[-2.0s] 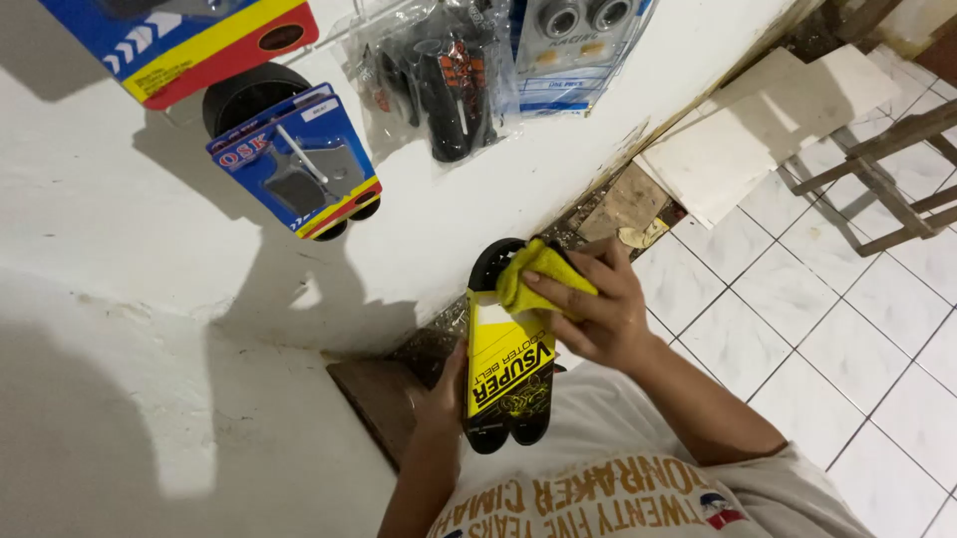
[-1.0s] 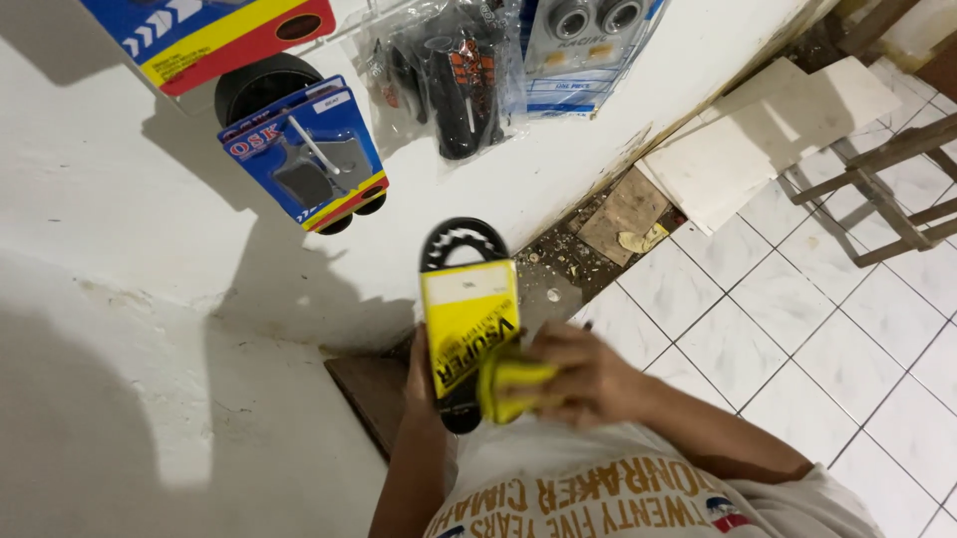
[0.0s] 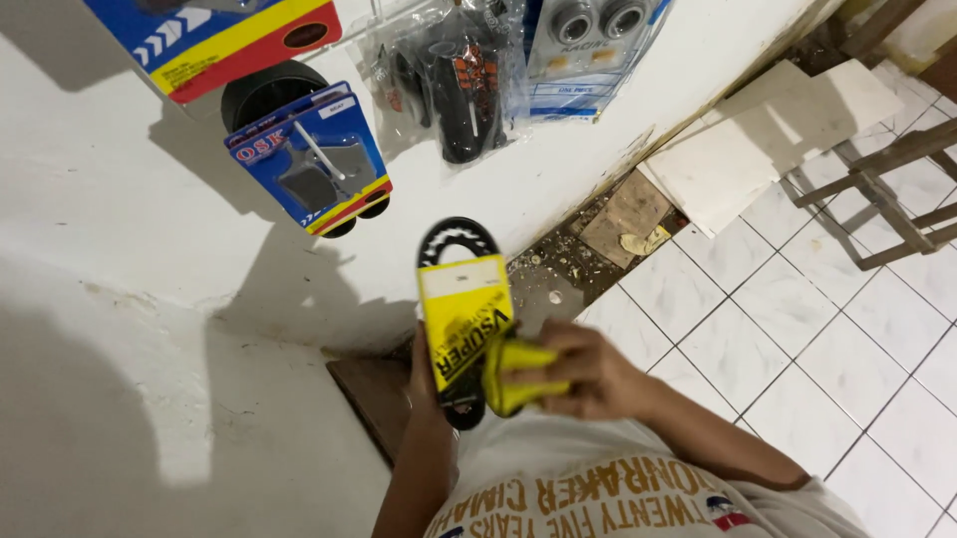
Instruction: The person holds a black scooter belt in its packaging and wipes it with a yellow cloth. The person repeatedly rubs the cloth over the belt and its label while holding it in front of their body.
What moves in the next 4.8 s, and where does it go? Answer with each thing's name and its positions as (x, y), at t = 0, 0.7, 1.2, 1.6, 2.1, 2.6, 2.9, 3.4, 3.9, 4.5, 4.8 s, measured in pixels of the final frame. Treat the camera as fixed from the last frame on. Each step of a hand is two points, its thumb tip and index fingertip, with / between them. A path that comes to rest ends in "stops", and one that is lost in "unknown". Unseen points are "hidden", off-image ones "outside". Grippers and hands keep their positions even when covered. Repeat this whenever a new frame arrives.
black scooter belt in yellow sleeve: (467, 323) (451, 322) (486, 340) (504, 350) (478, 329) (493, 333) (517, 349) (516, 340) (499, 328) (488, 319) (502, 328)
yellow cloth: (522, 374) (516, 401) (538, 341) (540, 316) (492, 394) (495, 419) (532, 289) (514, 321) (518, 340) (490, 420) (515, 327)
left hand: (419, 321)/(485, 303) (433, 333)/(476, 321) (431, 333)/(484, 319) (454, 350)/(500, 343) (430, 330)/(489, 322) (444, 330)/(500, 323) (470, 348)/(512, 341) (469, 337)/(506, 326) (448, 327)/(491, 308) (443, 324)/(499, 314) (452, 333)/(499, 318)
right hand: (533, 392)/(511, 366) (537, 427)/(511, 409) (541, 366)/(527, 337) (539, 358)/(524, 349) (504, 431)/(482, 419) (513, 440)/(491, 427) (516, 338)/(517, 301) (517, 366)/(496, 359) (529, 365)/(505, 344) (520, 445)/(485, 441) (520, 354)/(508, 319)

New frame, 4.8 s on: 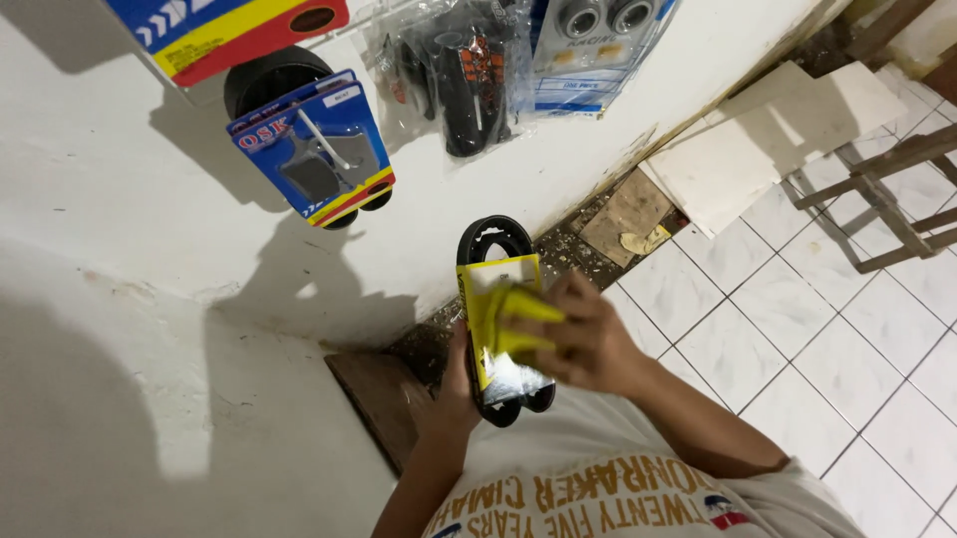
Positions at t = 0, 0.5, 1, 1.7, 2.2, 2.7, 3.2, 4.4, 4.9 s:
black scooter belt in yellow sleeve: (504, 321) (478, 313) (475, 309) (490, 316) (487, 315) (498, 324) (488, 322) (505, 346) (501, 351)
yellow cloth: (519, 320) (517, 361) (524, 401) (544, 322) (541, 322) (551, 310) (537, 343) (563, 300) (567, 283)
left hand: (454, 325)/(502, 311) (428, 318)/(483, 301) (427, 307)/(488, 285) (440, 317)/(487, 301) (443, 327)/(476, 302) (448, 322)/(487, 309) (438, 323)/(479, 307) (452, 335)/(491, 331) (451, 344)/(488, 337)
right hand: (523, 348)/(512, 312) (522, 380)/(509, 352) (541, 419)/(518, 409) (553, 360)/(530, 328) (546, 359)/(525, 324) (548, 337)/(536, 303) (553, 362)/(525, 332) (565, 328)/(559, 294) (561, 316)/(563, 274)

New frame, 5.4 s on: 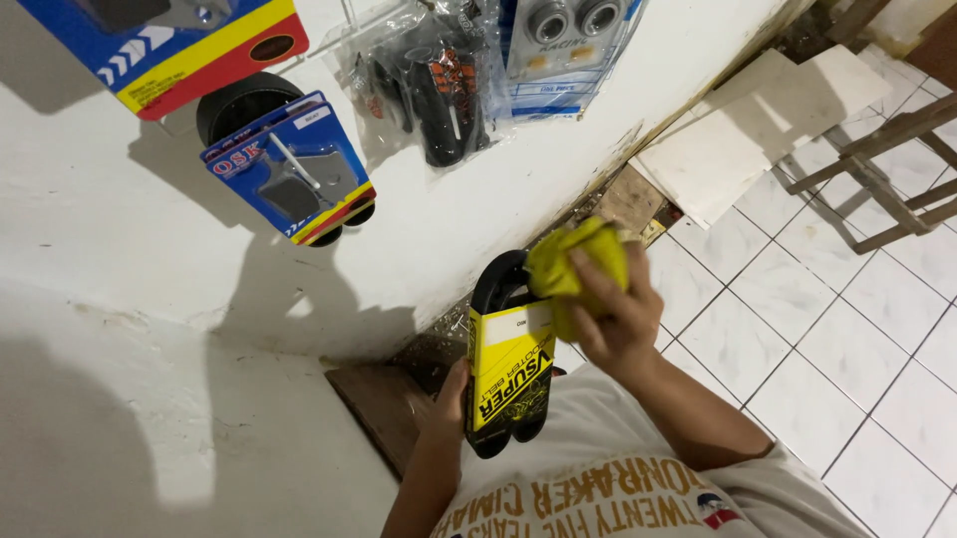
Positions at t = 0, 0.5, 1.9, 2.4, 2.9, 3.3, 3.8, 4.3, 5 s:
black scooter belt in yellow sleeve: (511, 357) (527, 364) (525, 360) (518, 360) (528, 353) (549, 313) (546, 313) (519, 309) (519, 305)
yellow cloth: (576, 271) (576, 252) (594, 248) (588, 242) (566, 254) (611, 218) (610, 218) (569, 287) (530, 312)
left hand: (461, 363)/(506, 350) (486, 363)/(519, 365) (481, 360)/(510, 360) (468, 358)/(513, 354) (494, 359)/(526, 354) (480, 349)/(551, 352) (480, 345)/(545, 357) (460, 340)/(535, 345) (460, 343)/(517, 349)
right hand: (559, 303)/(564, 263) (560, 311)/(549, 243) (562, 297)/(570, 235) (573, 262)/(586, 216) (560, 289)/(547, 254) (598, 250)/(593, 212) (593, 253)/(588, 210) (588, 304)/(612, 254) (526, 347)/(521, 313)

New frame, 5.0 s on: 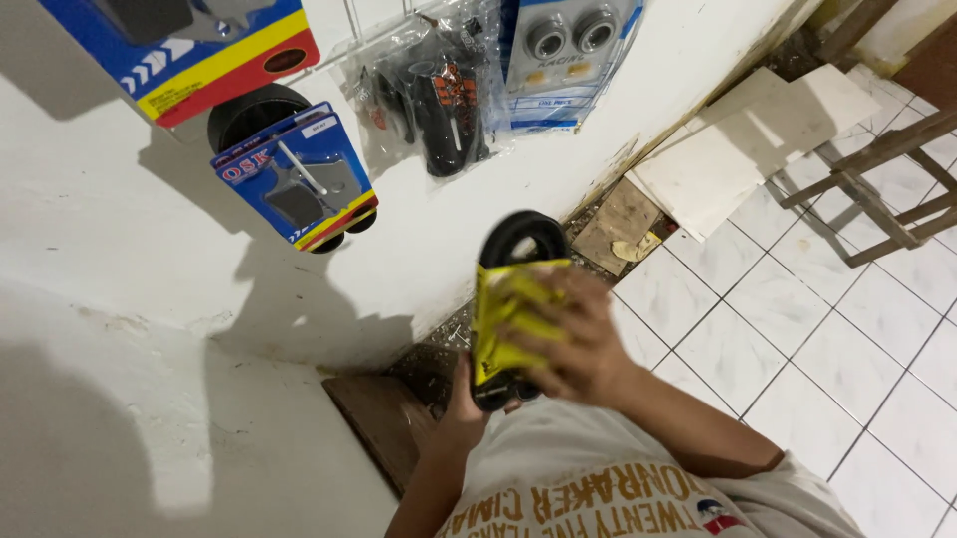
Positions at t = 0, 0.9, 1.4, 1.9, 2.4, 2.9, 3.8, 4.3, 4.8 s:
black scooter belt in yellow sleeve: (517, 311) (519, 322) (514, 321) (511, 319) (514, 321) (489, 318) (517, 326) (483, 314) (521, 319)
yellow cloth: (528, 315) (541, 274) (528, 282) (508, 298) (536, 259) (557, 274) (544, 267) (549, 289) (522, 299)
left hand: (459, 349)/(516, 355) (464, 351)/(537, 356) (464, 358)/(530, 356) (459, 359)/(523, 347) (462, 361)/(507, 353) (441, 365)/(484, 351) (478, 372)/(508, 371) (471, 365)/(482, 346) (479, 367)/(514, 361)
right hand: (524, 351)/(519, 317) (536, 305)/(532, 261) (518, 302)/(513, 267) (499, 330)/(499, 285) (534, 278)/(521, 243) (552, 295)/(559, 253) (511, 298)/(530, 271) (550, 315)/(552, 279) (525, 327)/(518, 298)

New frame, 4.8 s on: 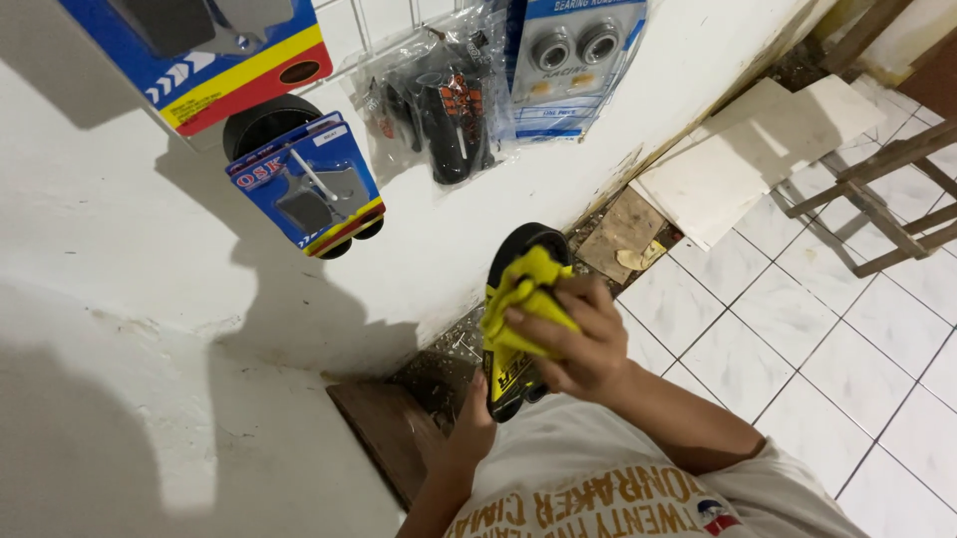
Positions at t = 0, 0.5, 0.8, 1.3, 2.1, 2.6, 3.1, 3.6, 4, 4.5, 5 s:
black scooter belt in yellow sleeve: (525, 326) (527, 331) (502, 313) (503, 312) (523, 321) (509, 311) (500, 309) (503, 319) (513, 329) (514, 323) (505, 318)
yellow cloth: (528, 303) (540, 275) (479, 403) (487, 381) (507, 348) (490, 410) (489, 405) (504, 365) (556, 286) (556, 309) (540, 343)
left hand: (484, 373)/(518, 367) (482, 365)/(540, 369) (489, 366)/(511, 348) (474, 361)/(503, 344) (480, 373)/(509, 359) (468, 357)/(499, 343) (457, 345)/(510, 336) (447, 366)/(491, 351) (460, 371)/(494, 361) (459, 361)/(505, 354) (444, 361)/(488, 345)
right hand: (531, 332)/(524, 302) (515, 317)/(522, 280) (492, 424)/(471, 417) (478, 408)/(468, 404) (515, 373)/(488, 367) (499, 419)/(473, 425) (499, 428)/(477, 427) (497, 387)/(480, 380) (543, 324)/(527, 298) (541, 342)/(533, 326) (540, 363)/(524, 352)

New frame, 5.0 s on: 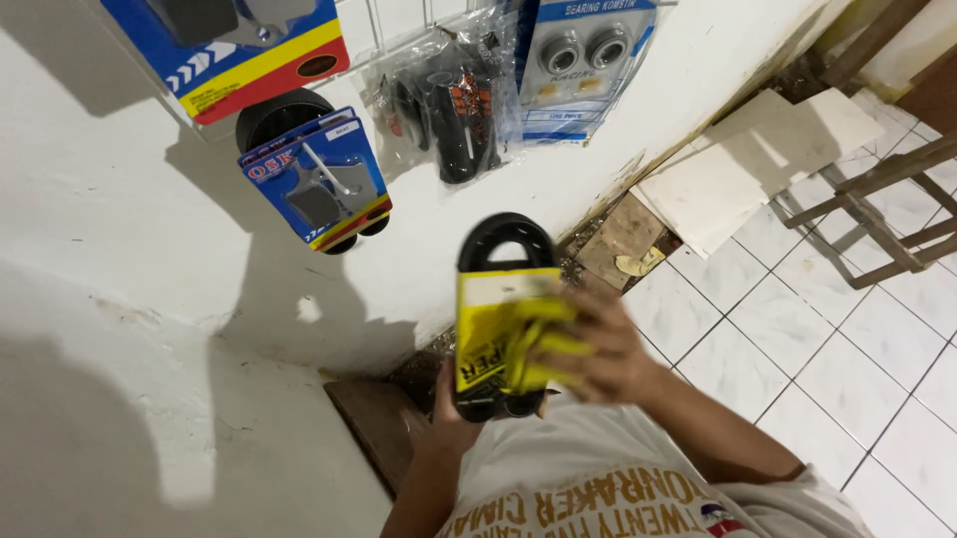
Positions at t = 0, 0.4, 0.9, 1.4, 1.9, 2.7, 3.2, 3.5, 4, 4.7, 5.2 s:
black scooter belt in yellow sleeve: (507, 318) (529, 331) (524, 330) (518, 330) (513, 318) (527, 328) (529, 329) (536, 335) (534, 336) (539, 340) (531, 336)
yellow cloth: (543, 342) (544, 292) (556, 274) (617, 266) (574, 298) (564, 277) (552, 282) (569, 265) (551, 293) (567, 269) (547, 298)
left hand: (445, 360)/(489, 345) (481, 366)/(537, 376) (475, 364)/(531, 371) (458, 365)/(536, 359) (501, 371)/(530, 362) (481, 364)/(540, 371) (485, 364)/(540, 374) (490, 374)/(527, 377) (487, 375)/(528, 385) (498, 387)/(518, 373) (491, 382)/(526, 390)
right hand: (542, 363)/(527, 351) (525, 310)/(526, 294) (543, 299)/(544, 268) (640, 253)/(642, 201) (591, 289)/(589, 261) (582, 302)/(595, 272) (569, 314)/(578, 282) (582, 295)/(593, 258) (571, 327)/(580, 294) (586, 297)/(600, 265) (565, 334)/(574, 299)

